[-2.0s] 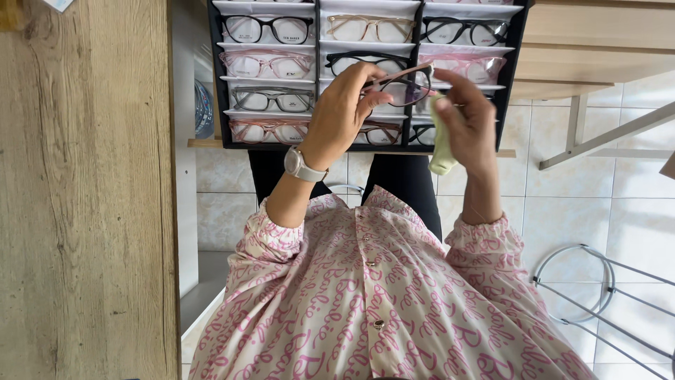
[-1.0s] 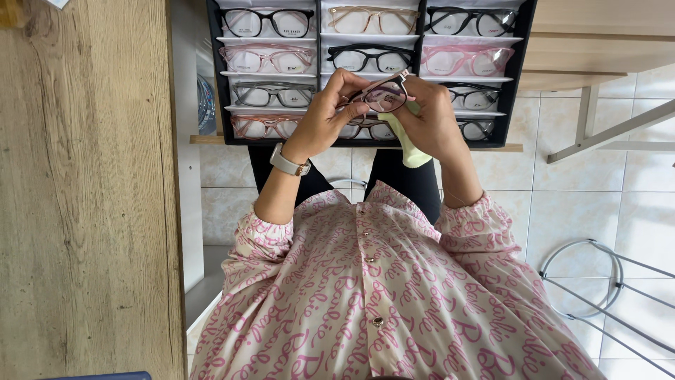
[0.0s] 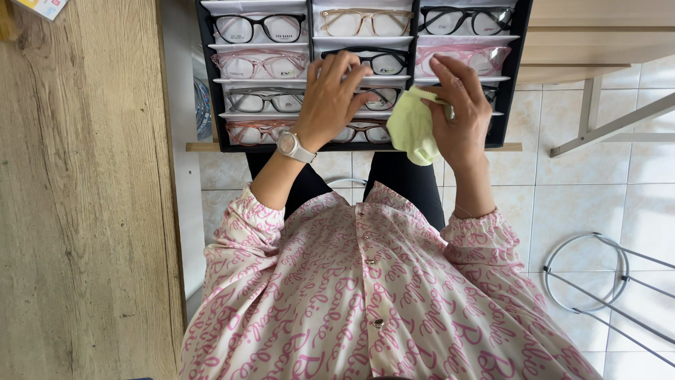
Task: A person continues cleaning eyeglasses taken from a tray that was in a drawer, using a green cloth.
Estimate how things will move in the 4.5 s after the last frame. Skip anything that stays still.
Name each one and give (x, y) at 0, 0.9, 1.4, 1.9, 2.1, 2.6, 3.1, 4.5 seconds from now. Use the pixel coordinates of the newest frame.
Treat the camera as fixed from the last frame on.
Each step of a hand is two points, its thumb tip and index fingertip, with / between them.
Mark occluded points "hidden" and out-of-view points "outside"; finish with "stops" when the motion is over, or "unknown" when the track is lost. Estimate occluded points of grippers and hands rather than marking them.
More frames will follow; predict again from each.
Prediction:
green cleaning cloth: (412, 126) (434, 109) (434, 109) (434, 109) (434, 109) (448, 97) (335, 148) (341, 143)
black eyeglasses: (365, 61) (352, 116) (340, 160) (293, 147) (297, 147) (338, 154) (339, 148) (326, 141)
left hand: (381, 95)/(369, 72) (347, 111)/(356, 126) (348, 153)/(325, 121) (290, 134)/(231, 135) (297, 135)/(234, 131) (341, 149)/(287, 140) (356, 149)/(310, 161) (349, 137)/(290, 129)
right hand: (442, 95)/(431, 64) (368, 111)/(369, 107) (403, 83)/(389, 85) (373, 158)/(366, 139) (417, 113)/(416, 84) (496, 70)/(483, 67) (355, 125)/(350, 117) (350, 144)/(352, 146)

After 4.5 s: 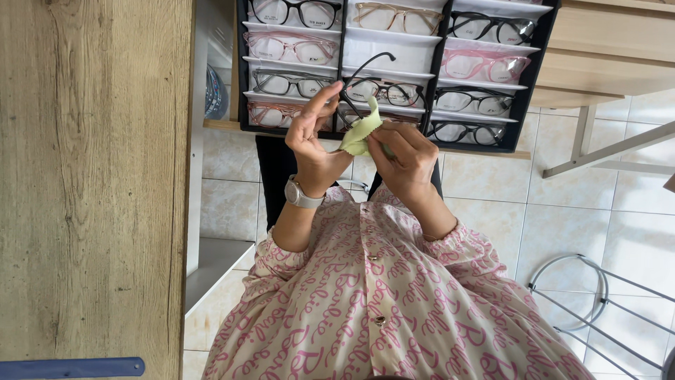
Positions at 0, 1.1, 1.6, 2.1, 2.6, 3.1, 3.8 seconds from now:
green cleaning cloth: (362, 131) (355, 90) (408, 88) (397, 102) (412, 91) (444, 96) (429, 100)
black eyeglasses: (356, 121) (354, 148) (355, 139) (321, 121) (361, 134) (332, 118) (352, 158)
left hand: (373, 123)/(319, 109) (366, 135)/(363, 132) (359, 130)/(362, 134) (328, 117)/(329, 115) (370, 135)/(364, 134) (352, 137)/(344, 129) (362, 167)/(352, 161)
right hand: (370, 132)/(373, 135) (377, 98)/(371, 101) (440, 88)/(427, 81) (431, 119)/(403, 90) (412, 92)/(417, 84) (463, 102)/(458, 80) (455, 89)/(439, 78)

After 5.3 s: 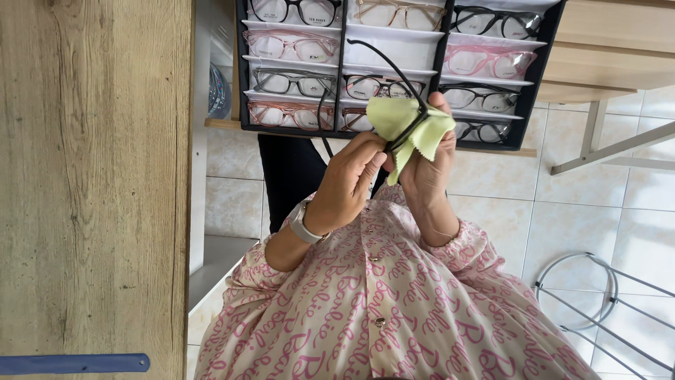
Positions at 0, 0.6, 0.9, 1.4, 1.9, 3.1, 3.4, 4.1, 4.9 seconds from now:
green cleaning cloth: (411, 128) (411, 130) (393, 146) (375, 160) (364, 150) (409, 122) (383, 126) (419, 121) (365, 151)
black eyeglasses: (386, 148) (375, 151) (380, 142) (371, 128) (344, 125) (322, 151) (354, 155) (366, 145) (379, 186)
left hand: (383, 153)/(388, 170) (366, 154)/(363, 175) (370, 149)/(376, 170) (363, 139)/(380, 142) (344, 137)/(362, 129) (312, 165)/(331, 178) (359, 158)/(364, 169) (373, 152)/(369, 154) (384, 177)/(385, 177)
right hand: (421, 127)/(434, 99) (404, 130)/(415, 94) (386, 136)/(405, 100) (363, 150)/(384, 96) (355, 146)/(380, 96) (427, 129)/(426, 110) (405, 136)/(391, 136) (390, 118)/(364, 119) (377, 147)/(365, 146)

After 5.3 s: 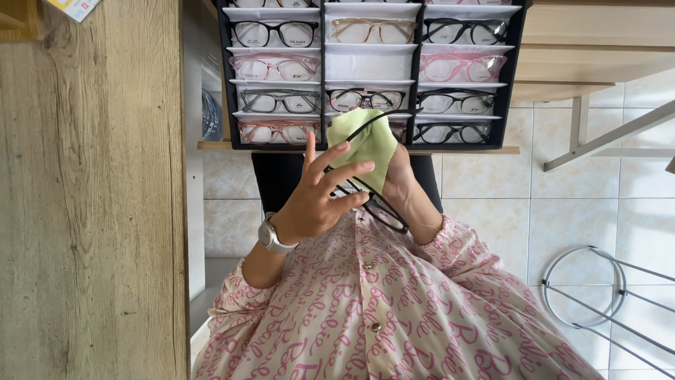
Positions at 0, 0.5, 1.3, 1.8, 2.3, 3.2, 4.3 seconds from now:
green cleaning cloth: (362, 145) (419, 137) (425, 122) (381, 138) (413, 119) (380, 135) (363, 169)
black eyeglasses: (366, 195) (370, 69) stops
clear gold eyeglasses: (372, 31) (372, 31) (374, 34) (361, 128) (339, 171) (296, 152) (315, 151)
left hand: (369, 203)/(363, 194) (361, 73)/(360, 66) (364, 35)/(361, 33) (365, 126)/(362, 130) (350, 174)/(343, 175) (300, 136)/(215, 143) (320, 149)/(246, 118)
right hand: (372, 121)/(351, 120) (452, 111)/(426, 109) (449, 132)/(443, 111) (382, 147)/(377, 138) (415, 108)/(409, 111) (407, 135)/(395, 137) (371, 184)/(383, 190)

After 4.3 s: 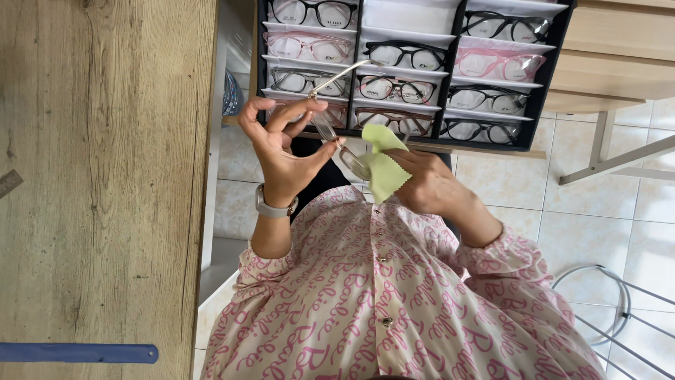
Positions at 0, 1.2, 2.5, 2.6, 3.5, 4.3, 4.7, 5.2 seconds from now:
green cleaning cloth: (384, 165) (483, 54) (427, 130) (425, 126) (403, 144) (411, 147) (390, 166) (388, 122)
clear gold eyeglasses: (340, 140) (316, 132) (406, 151) (401, 150) (369, 126) (377, 131) (369, 128) (381, 129)
left hand: (344, 139)/(274, 100) (320, 139)/(337, 144) (402, 165)/(399, 163) (398, 161)/(399, 158) (373, 139)/(396, 124) (380, 145)/(402, 127) (365, 141)/(389, 134) (369, 142)/(388, 152)
right hand: (391, 180)/(402, 187) (508, 89)/(514, 52) (438, 127)/(457, 113) (432, 130)/(451, 109) (402, 141)/(416, 138) (409, 140)/(424, 149) (383, 162)/(408, 166) (394, 129)/(421, 121)

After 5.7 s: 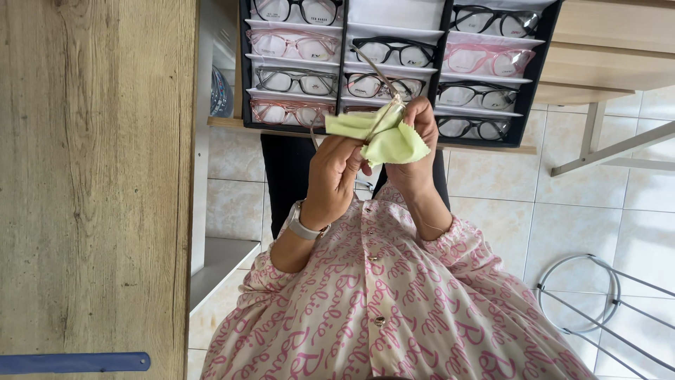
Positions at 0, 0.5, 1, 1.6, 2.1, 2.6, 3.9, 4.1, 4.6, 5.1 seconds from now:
green cleaning cloth: (382, 136) (389, 131) (394, 131) (357, 162) (359, 139) (349, 149) (426, 119) (428, 107) (446, 105) (441, 120)
clear gold eyeglasses: (368, 135) (362, 146) (354, 136) (330, 137) (297, 164) (319, 155) (390, 18) stops
black eyeglasses: hidden hidden hidden hidden hidden hidden outside outside (387, 83) (345, 162)
left hand: (360, 148)/(366, 166) (355, 157)/(353, 174) (344, 145)/(367, 157) (318, 141)/(334, 125) (271, 158)/(294, 156) (351, 167)/(352, 160) (390, 4)/outside outside (374, 81)/(383, 85) (353, 164)/(346, 164)
right hand: (378, 141)/(409, 131) (382, 135)/(393, 85) (388, 129)/(402, 89) (348, 151)/(353, 114) (359, 160)/(355, 140) (351, 160)/(338, 137) (443, 117)/(431, 95) (450, 113)/(433, 82) (452, 109)/(447, 80) (413, 120)/(421, 90)

